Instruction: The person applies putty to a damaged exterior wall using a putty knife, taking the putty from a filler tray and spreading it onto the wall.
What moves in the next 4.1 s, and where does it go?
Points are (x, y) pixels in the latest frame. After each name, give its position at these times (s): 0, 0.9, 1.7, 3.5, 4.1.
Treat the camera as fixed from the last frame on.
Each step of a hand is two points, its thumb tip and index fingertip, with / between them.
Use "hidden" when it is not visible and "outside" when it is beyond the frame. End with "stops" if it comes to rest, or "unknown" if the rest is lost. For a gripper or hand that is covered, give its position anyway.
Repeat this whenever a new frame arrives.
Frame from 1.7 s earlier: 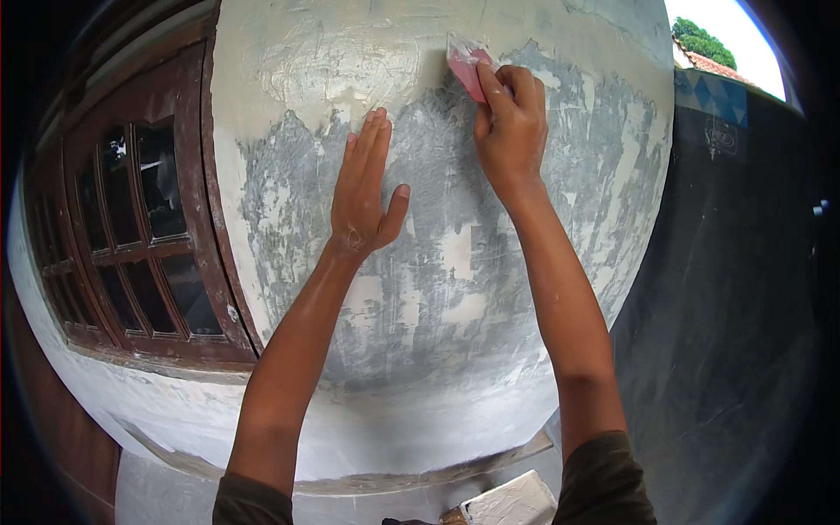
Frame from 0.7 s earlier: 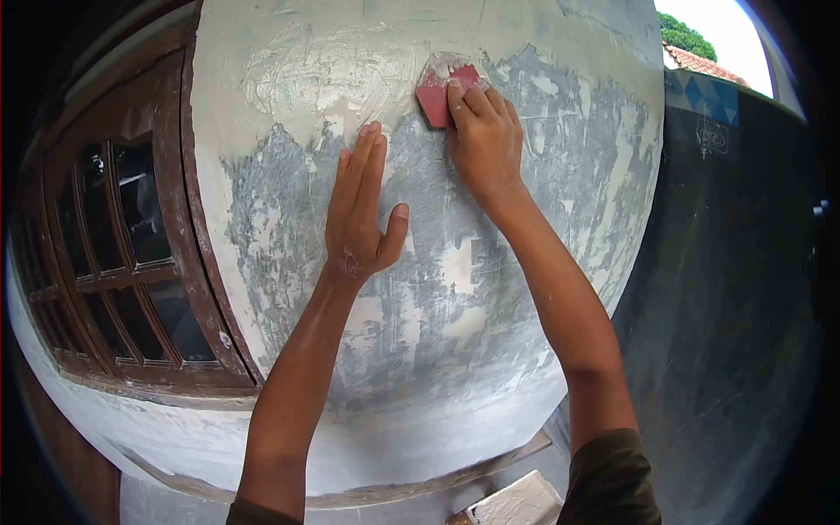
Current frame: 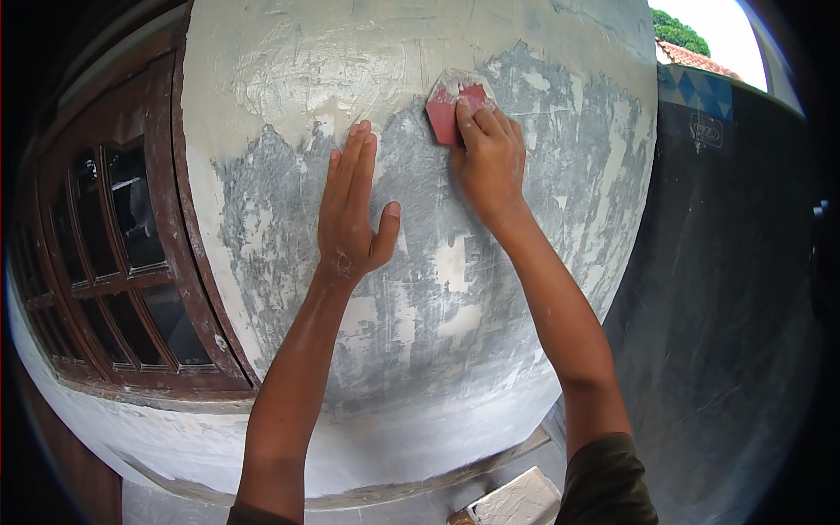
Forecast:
red plastic putty scraper: (455, 105) (459, 73) (436, 139) (446, 166) (462, 151)
right hand: (461, 135)/(458, 105) (468, 107)/(465, 73) (450, 169)/(442, 140) (464, 189)/(452, 151) (473, 185)/(466, 148)

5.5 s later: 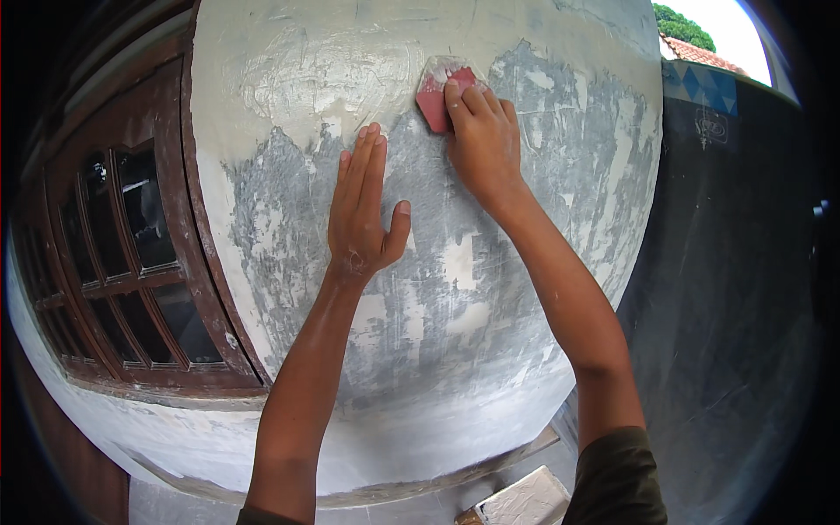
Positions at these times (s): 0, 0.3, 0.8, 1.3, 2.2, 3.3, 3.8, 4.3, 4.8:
red plastic putty scraper: (444, 93) (443, 148) (438, 165) (434, 156) (439, 91) (471, 74) (468, 70) (446, 61) (429, 67)
right hand: (458, 122)/(451, 88) (455, 183)/(443, 138) (456, 187)/(445, 149) (453, 172)/(446, 142) (451, 118)/(444, 84) (487, 102)/(483, 70) (478, 103)/(475, 68) (457, 95)/(455, 61) (442, 98)/(438, 64)

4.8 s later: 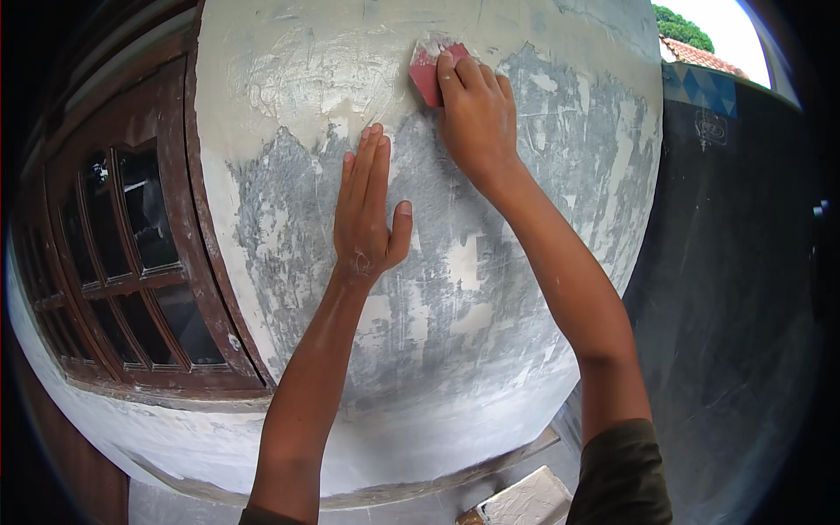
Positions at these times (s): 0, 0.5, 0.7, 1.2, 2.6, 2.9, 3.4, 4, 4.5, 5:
red plastic putty scraper: (436, 70) (457, 86) (442, 142) (460, 106) (438, 118) (430, 163) (449, 155) (433, 179) (429, 178) (422, 179)
right hand: (448, 100)/(444, 67) (468, 123)/(462, 86) (453, 169)/(448, 135) (471, 134)/(467, 102) (449, 153)/(445, 112) (439, 191)/(435, 154) (463, 187)/(456, 147) (440, 207)/(436, 169) (436, 202)/(434, 167) (431, 203)/(425, 166)

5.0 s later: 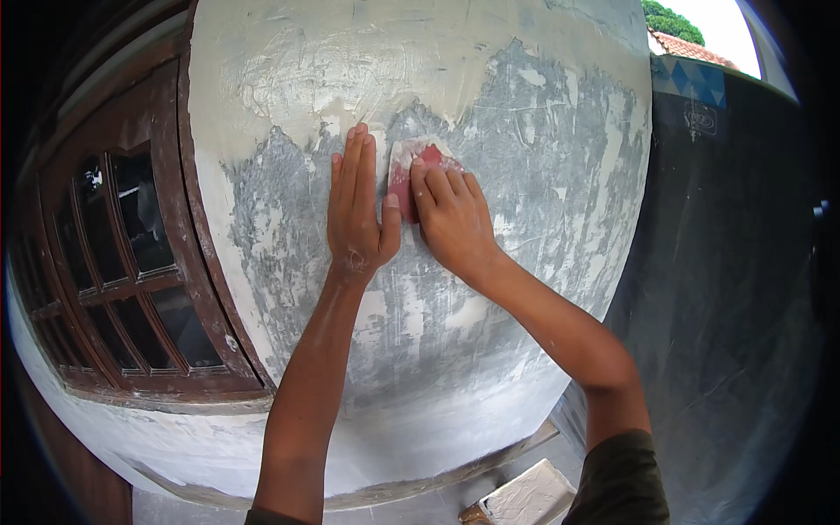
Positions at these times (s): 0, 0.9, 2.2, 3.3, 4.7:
red plastic putty scraper: (416, 173) (457, 82) (437, 168) (536, 450) outside
left hand: (386, 191)/(368, 136) (392, 189)/(378, 133) (387, 191)/(375, 134) (487, 454)/(475, 425) (465, 523)/(458, 509)
right hand: (425, 197)/(419, 161) (469, 105)/(469, 67) (447, 200)/(445, 162) (540, 457)/(536, 450) outside

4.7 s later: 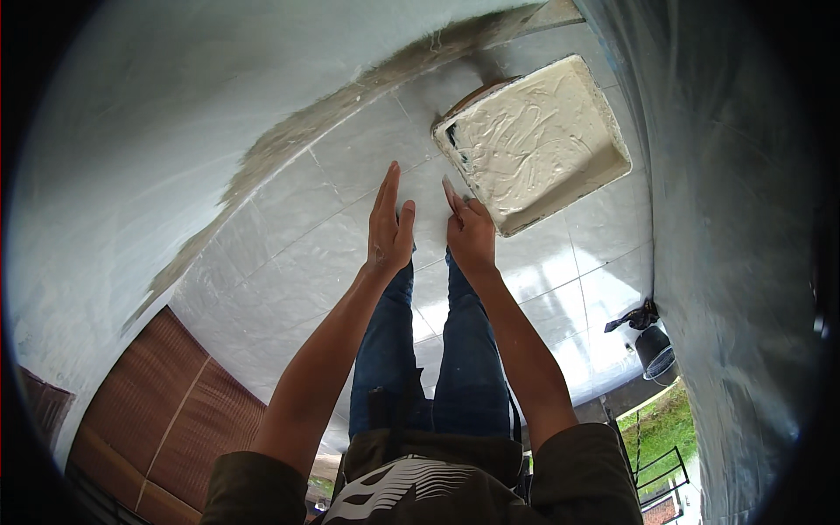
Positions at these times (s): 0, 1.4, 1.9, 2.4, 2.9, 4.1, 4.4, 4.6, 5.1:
red plastic putty scraper: (451, 198) (480, 133) (504, 145) (490, 136) (471, 144) (589, 101) (613, 112) (603, 118) hidden
left hand: (409, 202)/(395, 165) (426, 208)/(409, 175) unknown
right hand: (455, 217)/(455, 204) (492, 141)/(494, 147) (504, 155)/(520, 152) (489, 141)/(504, 143) (468, 146)/(480, 140) (584, 105)/(599, 103) (611, 127)/(621, 116) (604, 129)/(611, 108) unknown

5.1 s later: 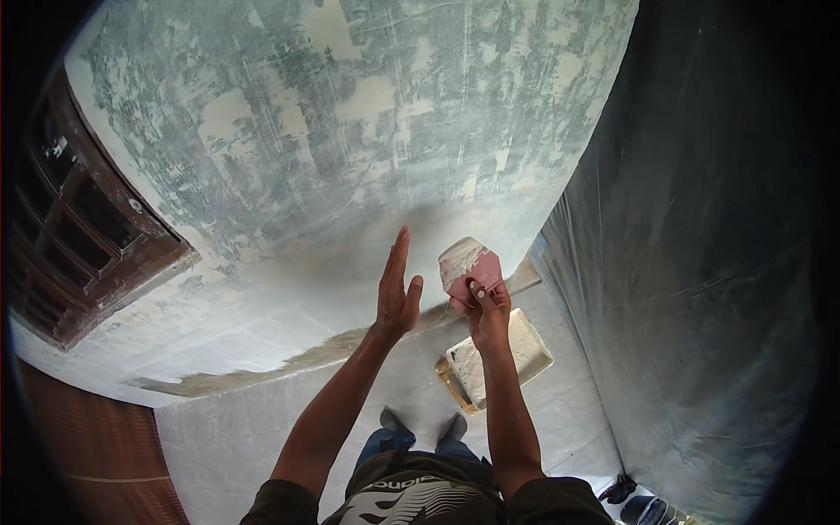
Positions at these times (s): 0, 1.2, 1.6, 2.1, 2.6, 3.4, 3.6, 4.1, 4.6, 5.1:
red plastic putty scraper: (470, 270) (386, 74) outside hidden hidden outside outside outside outside hidden
left hand: (417, 275)/(404, 231) (278, 86)/(248, 29) (281, 17)/outside outside stops
right hand: (473, 283)/(476, 269) (396, 88)/(388, 66) (405, 8)/outside unknown

